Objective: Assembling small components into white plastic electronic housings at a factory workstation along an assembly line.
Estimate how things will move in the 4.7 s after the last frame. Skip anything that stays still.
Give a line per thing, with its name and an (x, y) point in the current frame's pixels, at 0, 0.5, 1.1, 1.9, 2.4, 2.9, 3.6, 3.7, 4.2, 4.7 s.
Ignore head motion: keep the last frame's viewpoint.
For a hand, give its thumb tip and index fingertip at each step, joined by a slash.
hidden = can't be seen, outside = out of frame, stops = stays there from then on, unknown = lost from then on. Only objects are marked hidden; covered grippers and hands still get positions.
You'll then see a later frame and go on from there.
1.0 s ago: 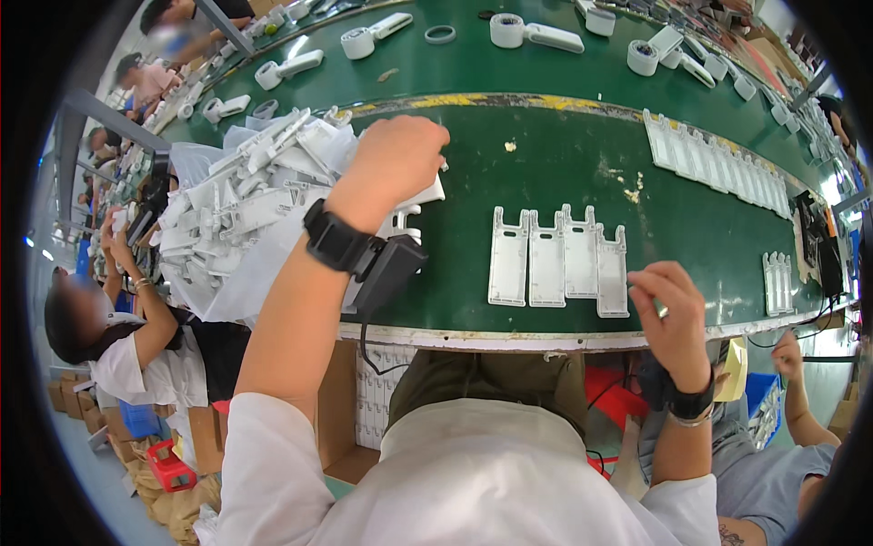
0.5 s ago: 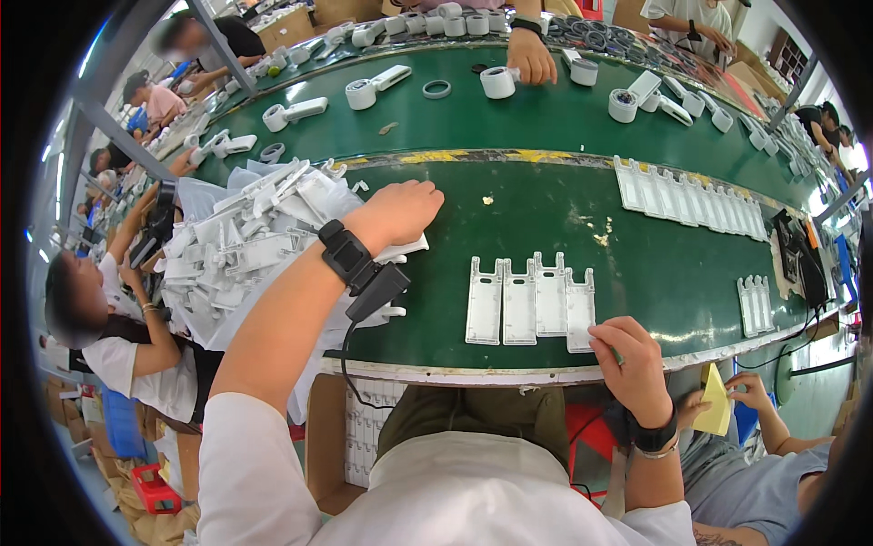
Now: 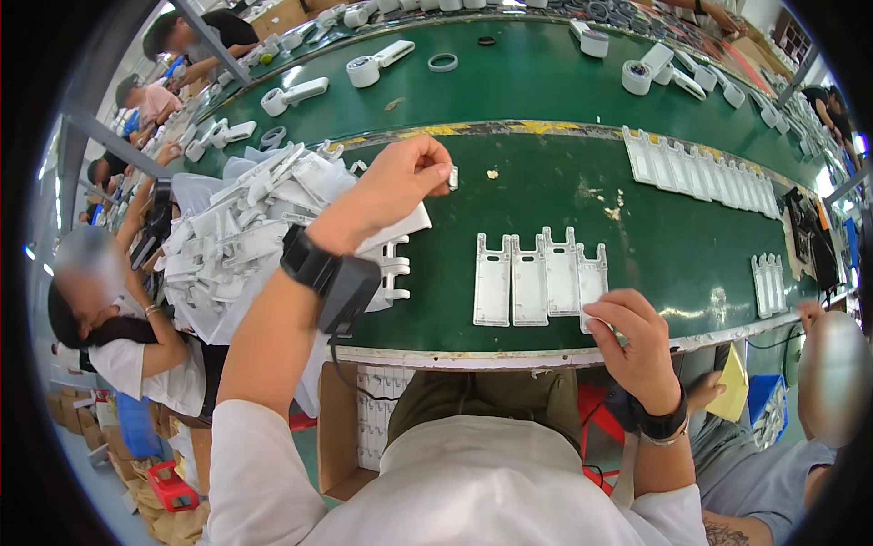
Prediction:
small white plastic clip: (453, 176) (564, 298) hidden hidden hidden hidden hidden hidden hidden hidden
small white plastic clip: hidden hidden hidden (415, 183) (443, 175) (529, 340) hidden hidden hidden hidden
left hand: (443, 170)/(442, 172) (529, 325)/(533, 309) (549, 338)/(561, 306) (407, 171)/(398, 161) (433, 179)/(423, 176) (525, 324)/(532, 331) (527, 341)/(529, 310) (528, 342)/(531, 310) (529, 343)/(534, 311) (530, 336)/(532, 311)
right hand: (592, 322)/(591, 307) (574, 310)/(568, 291) (574, 252)/(570, 255) (616, 306)/(614, 295) (609, 329)/(609, 316) (550, 348)/(533, 324) (544, 265)/(545, 262) (544, 268)/(545, 264) (547, 267)/(549, 268) (543, 280)/(544, 278)

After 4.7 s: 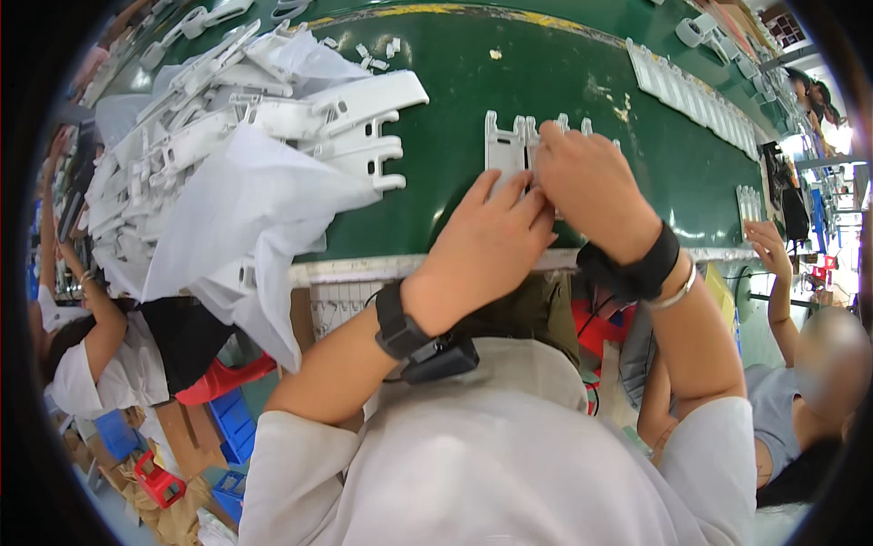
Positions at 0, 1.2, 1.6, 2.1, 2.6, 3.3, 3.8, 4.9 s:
white plastic housing: (539, 171) (539, 171) (539, 171) (539, 171) (551, 165) (602, 174) (701, 193) (729, 191)
white plastic housing: (578, 171) (578, 171) (578, 171) (578, 171) (575, 166) (618, 180) (716, 200) (745, 200)
white plastic housing: (616, 190) (616, 190) (616, 190) (616, 190) (616, 178) (657, 192) (736, 211) (760, 208)
right hand: (550, 176)/(551, 174) (558, 154)/(555, 158) (557, 160)/(558, 163) (614, 171)/(602, 148) (597, 231)/(589, 196) (591, 234)/(595, 212) (701, 228)/(704, 218) (647, 224)/(649, 211)

